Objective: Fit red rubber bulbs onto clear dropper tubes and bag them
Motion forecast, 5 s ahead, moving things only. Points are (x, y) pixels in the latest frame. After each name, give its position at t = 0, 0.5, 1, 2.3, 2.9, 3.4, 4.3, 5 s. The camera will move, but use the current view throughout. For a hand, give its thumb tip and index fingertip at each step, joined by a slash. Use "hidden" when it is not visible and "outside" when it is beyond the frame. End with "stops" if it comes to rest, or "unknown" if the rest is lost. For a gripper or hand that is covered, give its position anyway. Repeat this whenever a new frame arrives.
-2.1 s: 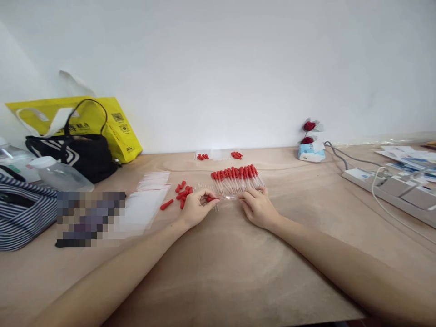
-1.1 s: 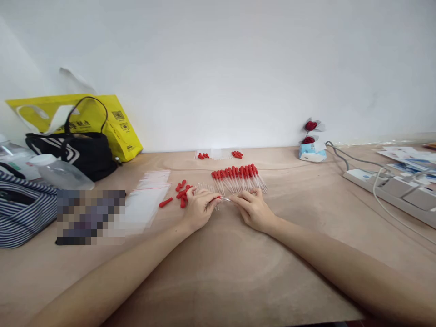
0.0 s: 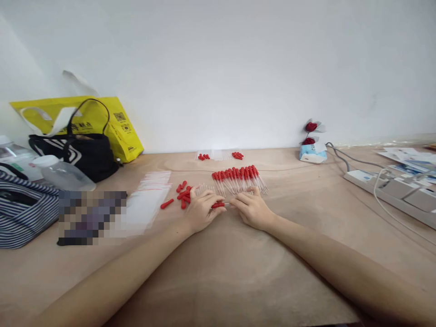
red rubber bulb: (218, 205) (220, 205) hidden (209, 178) stops
clear dropper tube: (230, 204) (230, 205) hidden hidden (213, 189) hidden hidden hidden
red rubber bulb: (167, 203) (167, 203) (167, 203) (169, 201) (202, 209) (221, 201) (221, 206) (222, 208)
clear dropper tube: hidden hidden hidden hidden (228, 190) (233, 200) (231, 205) (231, 206)
left hand: (224, 207)/(224, 206) (222, 205)/(225, 209) (205, 191)/(204, 183) (174, 206)/(168, 202) (205, 213)/(200, 214) (224, 201)/(225, 202) (223, 204)/(225, 206) (226, 206)/(226, 209)
right hand: (234, 205)/(231, 205) (232, 207)/(230, 206) (232, 191)/(230, 190) (215, 197)/(221, 198) (235, 195)/(232, 196) (242, 203)/(237, 202) (241, 206)/(235, 208) (236, 205)/(233, 208)

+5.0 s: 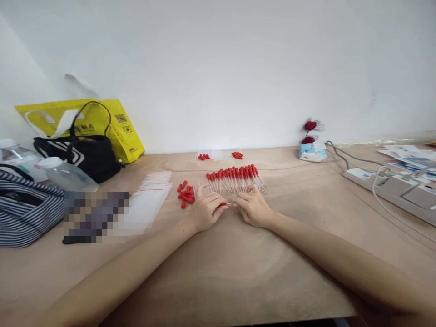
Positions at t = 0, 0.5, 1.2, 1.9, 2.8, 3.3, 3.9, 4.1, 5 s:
red rubber bulb: (221, 206) (219, 183) (216, 180) hidden hidden hidden hidden hidden hidden
clear dropper tube: (231, 205) (230, 191) hidden hidden hidden hidden hidden hidden hidden
clear dropper tube: hidden hidden hidden hidden (236, 196) (233, 202) (231, 206) stops
left hand: (226, 205)/(226, 208) (207, 195)/(205, 186) (187, 192)/(187, 194) (192, 198)/(190, 202) (228, 207)/(227, 206) (225, 203)/(225, 203) (223, 206)/(226, 209) (223, 205)/(226, 207) (228, 209)/(229, 213)
right hand: (236, 204)/(233, 207) (233, 196)/(230, 192) (216, 186)/(219, 190) (213, 196)/(215, 199) (245, 201)/(241, 201) (242, 205)/(239, 205) (243, 208)/(238, 211) (241, 211)/(236, 211) (236, 208)/(235, 210)

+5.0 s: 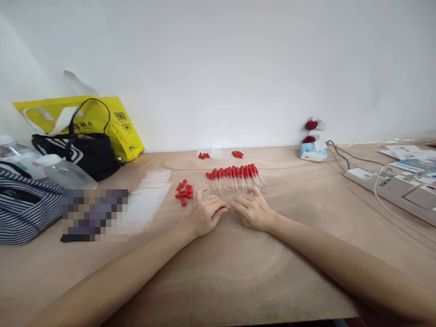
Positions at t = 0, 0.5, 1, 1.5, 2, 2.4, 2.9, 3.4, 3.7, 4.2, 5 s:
red rubber bulb: (223, 208) (222, 202) (215, 192) (215, 178) hidden hidden hidden hidden hidden hidden hidden
clear dropper tube: (231, 208) (235, 201) (228, 198) hidden hidden hidden hidden hidden hidden hidden hidden
red rubber bulb: hidden hidden hidden hidden hidden hidden (188, 192) (218, 200) (219, 196) (219, 199) (221, 205)
clear dropper tube: hidden hidden hidden hidden hidden hidden (225, 188) (232, 195) (232, 195) (227, 199) (229, 205)
left hand: (227, 208)/(228, 212) (221, 206)/(221, 195) (213, 197)/(213, 187) (190, 195)/(191, 192) (177, 204)/(181, 200) (183, 201)/(185, 203) (192, 197)/(194, 188) (220, 201)/(223, 200) (219, 198)/(225, 195) (221, 198)/(223, 199) (225, 206)/(226, 208)
right hand: (236, 207)/(234, 209) (237, 202)/(237, 202) (234, 201)/(231, 199) (215, 182)/(215, 182) (209, 191)/(212, 194) (207, 192)/(211, 195) (231, 192)/(229, 192) (239, 197)/(236, 198) (239, 199)/(236, 199) (238, 202)/(233, 203) (235, 203)/(232, 206)

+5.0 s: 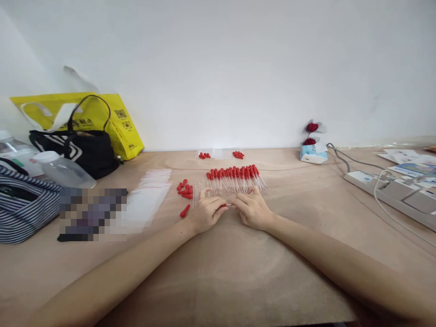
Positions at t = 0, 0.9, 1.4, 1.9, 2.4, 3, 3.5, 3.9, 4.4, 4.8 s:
red rubber bulb: (222, 206) (230, 180) (225, 179) hidden hidden hidden hidden hidden hidden hidden
red rubber bulb: (185, 211) (185, 211) (181, 203) (181, 197) (199, 198) (221, 196) (220, 196) (222, 201) (219, 206) (219, 207)
clear dropper tube: hidden hidden hidden hidden (228, 187) (235, 195) (233, 197) (231, 202) (231, 207) (230, 207)
left hand: (226, 207)/(226, 209) (195, 205)/(193, 194) (185, 205)/(187, 203) (186, 198)/(189, 196) (200, 200)/(203, 196) (222, 198)/(224, 197) (222, 197)/(223, 197) (225, 200)/(225, 200) (228, 208)/(229, 201) (229, 208)/(231, 198)
right hand: (236, 204)/(232, 207) (232, 185)/(231, 181) (223, 180)/(223, 183) (206, 193)/(208, 194) (236, 192)/(230, 190) (242, 199)/(237, 199) (240, 203)/(234, 200) (238, 206)/(234, 205) (241, 206)/(234, 208) (238, 205)/(233, 208)

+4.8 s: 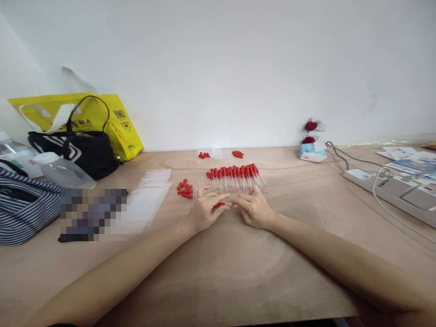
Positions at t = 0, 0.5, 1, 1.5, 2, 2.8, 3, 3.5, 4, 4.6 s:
red rubber bulb: (219, 205) (221, 203) (222, 206) (216, 189) (220, 178) (199, 177) stops
clear dropper tube: (230, 205) (232, 203) (232, 205) (229, 195) hidden hidden hidden (205, 189) stops
red rubber bulb: hidden hidden hidden hidden hidden hidden (181, 187) (200, 196) (218, 195) (219, 197)
left hand: (230, 206)/(231, 197) (224, 205)/(226, 202) (226, 206)/(226, 207) (207, 193)/(209, 189) (185, 191)/(188, 189) (186, 194)/(188, 194) (185, 191)/(186, 188) (202, 199)/(201, 198) (220, 198)/(225, 194) (223, 198)/(225, 197)
right hand: (238, 204)/(233, 207) (240, 203)/(236, 204) (238, 205)/(233, 206) (236, 201)/(230, 197) (221, 180)/(219, 178) (205, 185)/(206, 187) (205, 185)/(206, 187) (244, 195)/(237, 193) (246, 201)/(240, 199) (240, 203)/(234, 201)

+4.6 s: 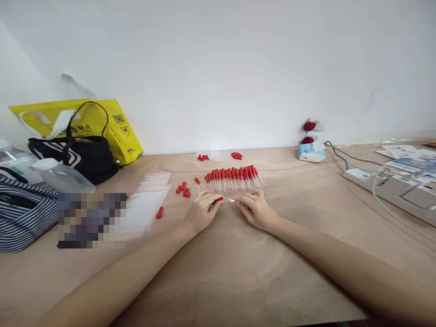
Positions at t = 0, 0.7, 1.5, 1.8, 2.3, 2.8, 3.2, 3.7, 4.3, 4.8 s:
red rubber bulb: (218, 200) (220, 209) (210, 190) (201, 175) (206, 172) stops
clear dropper tube: (231, 201) (231, 209) (225, 199) (208, 189) hidden hidden hidden hidden hidden hidden
red rubber bulb: (159, 213) (159, 213) (159, 213) (159, 213) (159, 213) (159, 213) (159, 213) (165, 209) (189, 193) (208, 191)
clear dropper tube: hidden hidden hidden hidden hidden hidden hidden hidden (208, 194) (232, 202)
left hand: (222, 201)/(225, 199) (226, 209)/(226, 212) (218, 195)/(213, 185) (206, 180)/(202, 175) (211, 172)/(207, 170) (201, 179)/(202, 179) (183, 184)/(180, 186) (168, 210)/(163, 208) (191, 194)/(193, 191) (211, 193)/(213, 191)
right hand: (240, 205)/(233, 203) (239, 208)/(235, 211) (237, 207)/(233, 205) (232, 212)/(230, 207) (237, 209)/(233, 208) (236, 210)/(233, 209) (232, 208)/(232, 210) (200, 202)/(206, 202) (212, 198)/(216, 200) (243, 203)/(247, 202)

